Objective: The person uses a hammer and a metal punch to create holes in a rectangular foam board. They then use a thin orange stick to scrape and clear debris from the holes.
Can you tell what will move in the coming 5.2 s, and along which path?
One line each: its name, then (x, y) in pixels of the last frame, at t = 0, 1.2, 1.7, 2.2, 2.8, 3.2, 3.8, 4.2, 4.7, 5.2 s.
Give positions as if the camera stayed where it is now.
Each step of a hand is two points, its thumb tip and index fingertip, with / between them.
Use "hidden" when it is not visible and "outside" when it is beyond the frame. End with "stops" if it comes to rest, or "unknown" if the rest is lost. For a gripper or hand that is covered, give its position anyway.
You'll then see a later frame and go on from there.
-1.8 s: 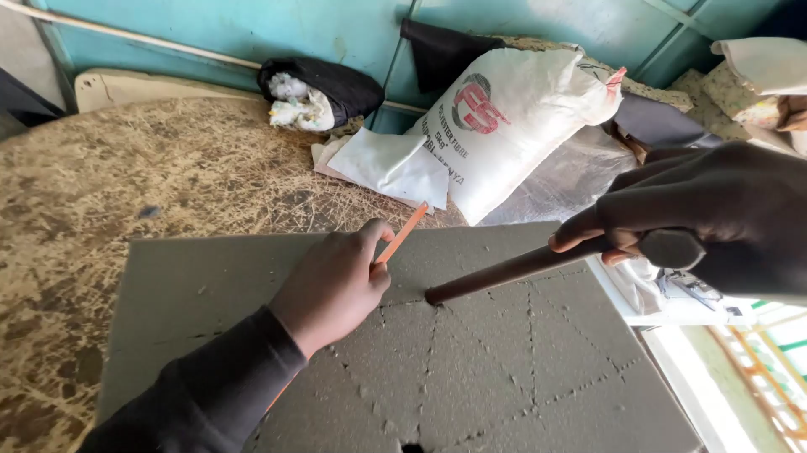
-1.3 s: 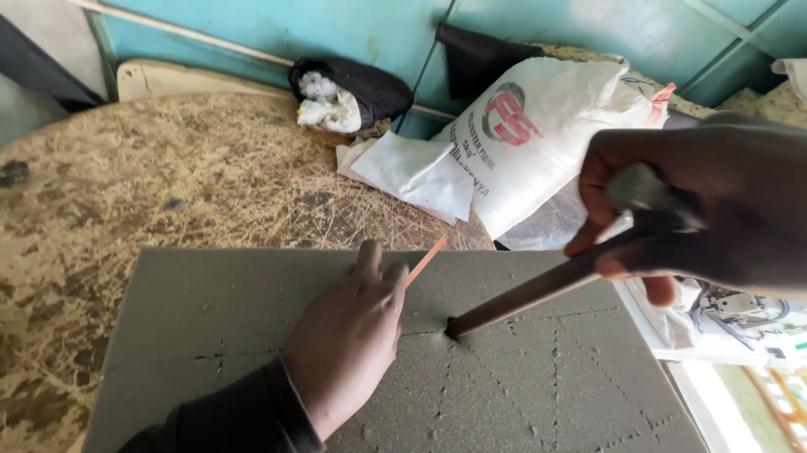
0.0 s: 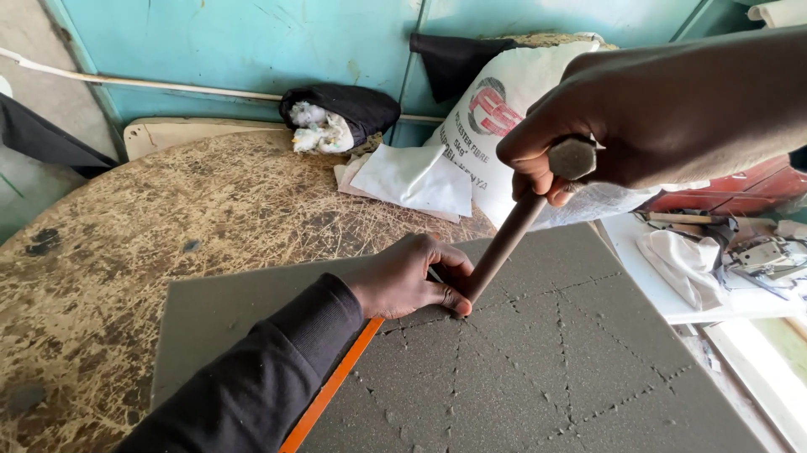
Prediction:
T-shaped metal punch with bolt handle: (518, 224) (500, 262) (487, 269) (491, 274) (484, 267) (488, 259) (680, 265) outside (757, 408) (740, 396)
left hand: (469, 316)/(472, 304) (457, 319)/(469, 310) (458, 323)/(475, 310) (456, 324)/(472, 312) (455, 322)/(477, 308) (453, 311)/(474, 306) (457, 309)/(483, 301) (471, 334)/(494, 318) outside/(620, 405) (606, 442)/(622, 443)
right hand: (552, 197)/(553, 207) (520, 245)/(538, 221) (503, 244)/(528, 235) (535, 229)/(546, 242) (525, 232)/(533, 246) (506, 233)/(500, 204) (736, 245)/(720, 205) outside outside/(794, 360) (773, 387)/(775, 355)

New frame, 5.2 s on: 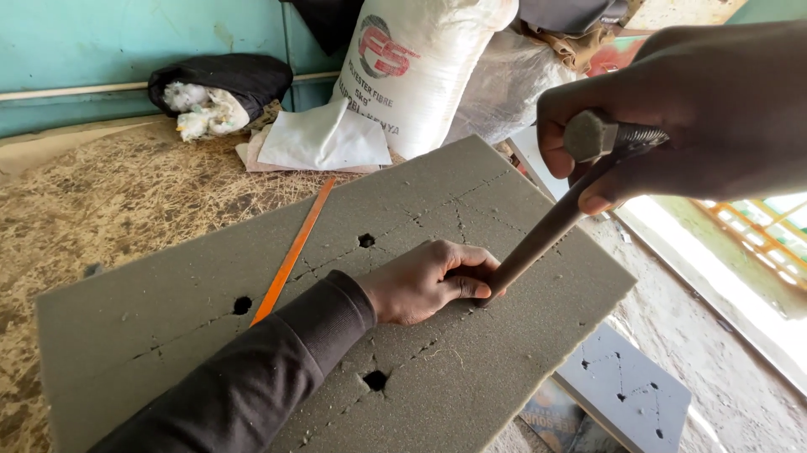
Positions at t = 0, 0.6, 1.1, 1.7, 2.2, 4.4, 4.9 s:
T-shaped metal punch with bolt handle: (559, 220) (546, 223) (540, 225) (542, 228) (528, 223) hidden (481, 109)
left hand: (491, 298)/(505, 295) (485, 302)/(494, 297) (481, 295)/(504, 294) (474, 292)/(493, 296) (475, 289)/(500, 289) (390, 196)/(414, 168) (405, 211)/(421, 190)
right hand: (576, 205)/(576, 180) (574, 216)/(551, 206) (577, 220)/(561, 207) (567, 224)/(544, 221) (547, 212)/(530, 217) unknown

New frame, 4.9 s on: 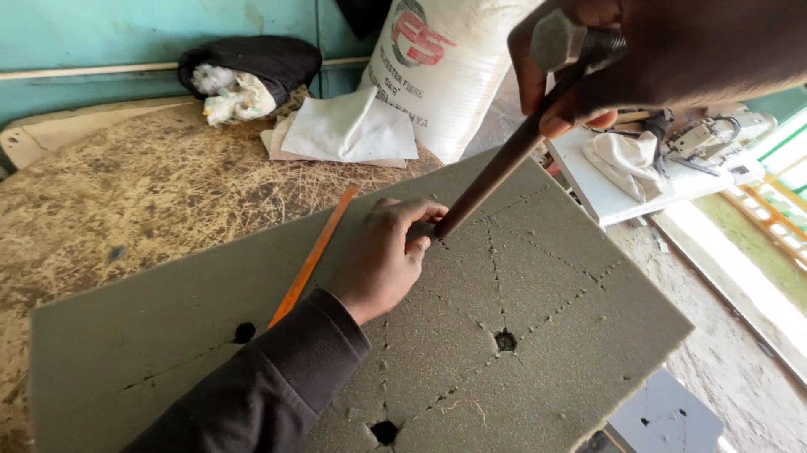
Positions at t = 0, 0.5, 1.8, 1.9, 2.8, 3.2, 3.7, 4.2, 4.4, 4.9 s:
T-shaped metal punch with bolt handle: (523, 141) hidden (630, 248) (617, 244) (617, 247) (615, 244) (567, 261) (557, 256) (563, 257) (563, 262)
small gray foam plug: hidden hidden hidden hidden hidden (540, 358) (448, 322) (366, 290) stops
left hand: (424, 243)/(444, 221) (438, 260)/(450, 246) (498, 357)/(496, 357) (500, 360)/(495, 359) (510, 355)/(497, 361) (550, 361)/(540, 364) (408, 303)/(416, 309) (504, 377)/(481, 401) (520, 384)/(476, 409) (569, 440)/(471, 398)

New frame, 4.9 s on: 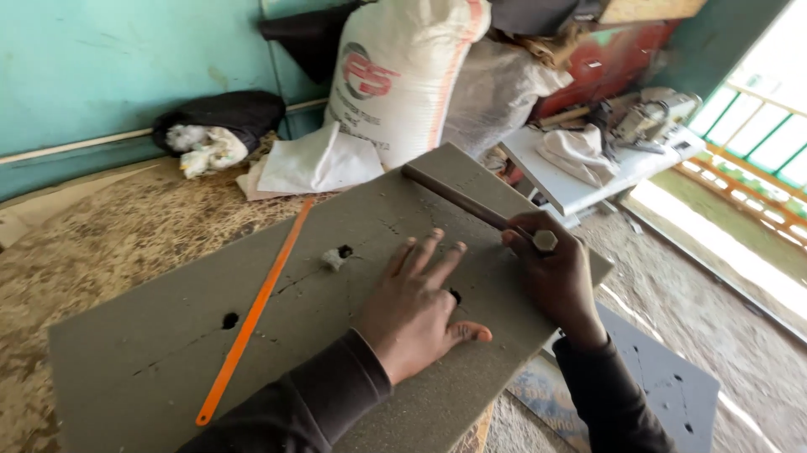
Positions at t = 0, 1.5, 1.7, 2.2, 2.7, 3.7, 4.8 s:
left hand: (493, 331)/(425, 329) (455, 316)/(435, 317) (459, 318)/(437, 314) (474, 323)/(431, 336) (467, 311)/(437, 323) (435, 304)/(441, 311) (451, 299)/(449, 305)

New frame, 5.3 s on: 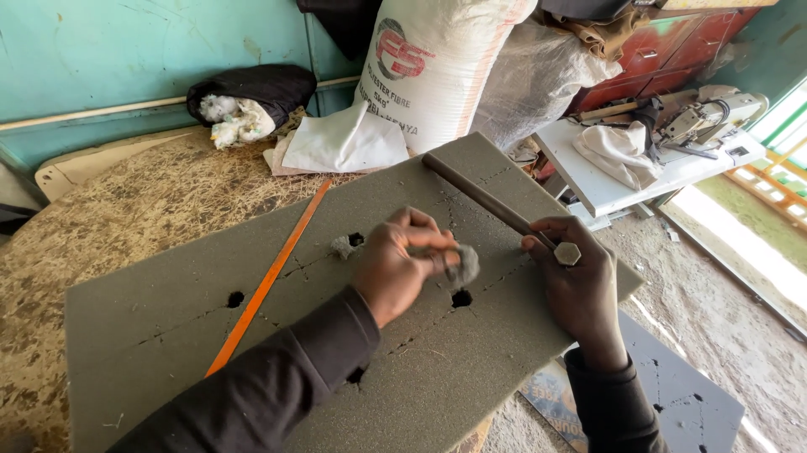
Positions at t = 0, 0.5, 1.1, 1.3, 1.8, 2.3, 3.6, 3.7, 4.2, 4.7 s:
large gray foam plug: (463, 264) (401, 212) (338, 237) (337, 248) (335, 275) (335, 275) (335, 275) (335, 275) (335, 275) (375, 266)
left hand: (453, 258)/(457, 253) (420, 211)/(422, 197) (345, 260)/(346, 245) (414, 281)/(411, 267) (476, 340)/(446, 313) (477, 319)/(453, 308) (465, 298)/(451, 318) (466, 301)/(451, 317) (446, 289)/(450, 292) (365, 260)/(367, 266)

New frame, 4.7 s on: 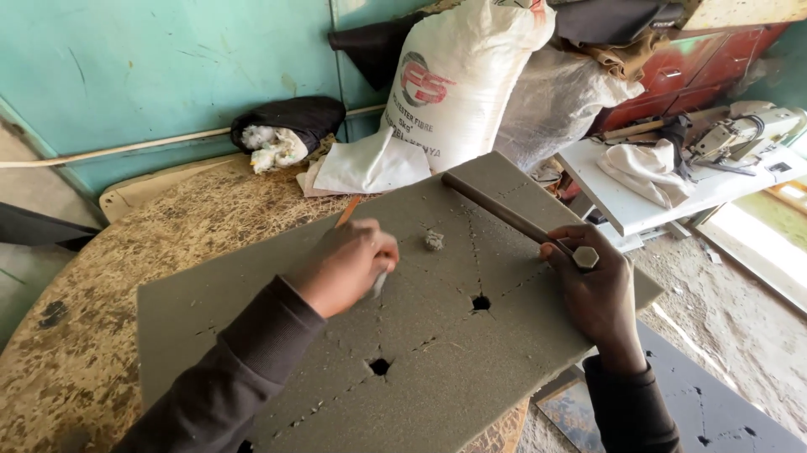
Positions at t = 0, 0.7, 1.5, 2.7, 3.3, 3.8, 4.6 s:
T-shaped metal punch with bolt handle: (513, 218) (511, 223) (517, 224) (494, 252) stops
orange hacksaw blade: (347, 214) (347, 214) (302, 288) (631, 237) (719, 169) (706, 128) (664, 137)
gray rectangular foam board: (368, 313) (368, 313) (372, 311) (379, 297) stops
large gray foam plug: (401, 269) (449, 260) hidden hidden hidden hidden hidden
left hand: (392, 263)/(393, 269) (446, 270)/(448, 248) (304, 335)/(288, 297) (658, 267)/(645, 262) (550, 273)/(537, 255) (558, 270)/(539, 246) (558, 268)/(556, 228)
right hand: (548, 247)/(553, 237) (544, 250)/(551, 240) (548, 250)/(554, 239) (639, 216)/(637, 206) (709, 164)/(686, 167) (643, 169)/(641, 167) (613, 183)/(614, 190)

